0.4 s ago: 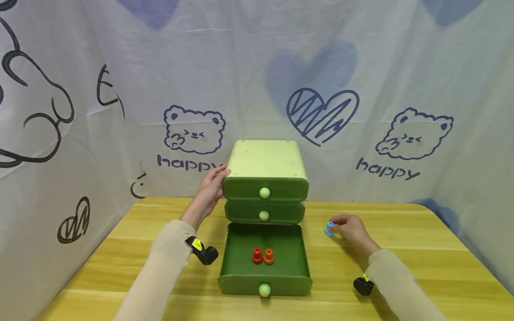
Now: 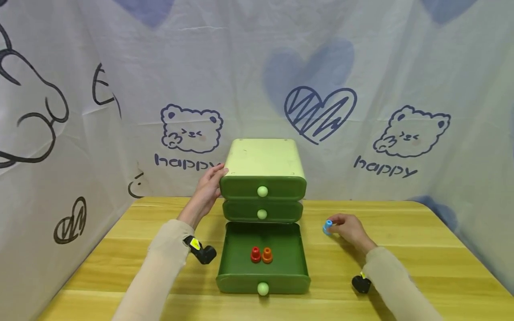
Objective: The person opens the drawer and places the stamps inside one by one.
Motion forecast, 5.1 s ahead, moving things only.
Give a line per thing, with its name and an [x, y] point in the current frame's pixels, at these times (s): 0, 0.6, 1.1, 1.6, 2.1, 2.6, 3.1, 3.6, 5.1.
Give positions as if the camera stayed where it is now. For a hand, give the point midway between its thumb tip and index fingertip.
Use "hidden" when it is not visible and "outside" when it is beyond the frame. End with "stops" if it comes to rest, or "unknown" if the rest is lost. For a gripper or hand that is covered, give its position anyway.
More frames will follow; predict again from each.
small blue stamp: [328, 227] [326, 228] [319, 234] [311, 237] [308, 238] [297, 243] [286, 249] [278, 252] [275, 249]
right hand: [321, 223] [320, 224] [313, 228] [305, 231] [303, 232] [292, 238] [282, 244] [276, 247] [275, 252]

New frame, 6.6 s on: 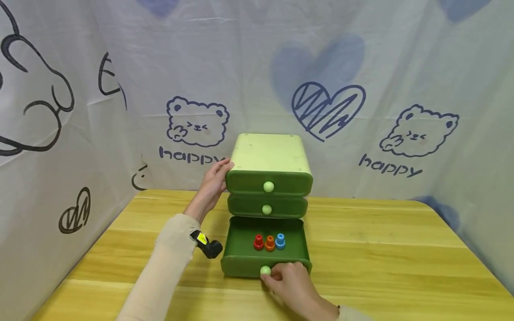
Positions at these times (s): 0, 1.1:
green drawer with round knob: [267, 250] [266, 228]
right hand: [261, 273] [263, 237]

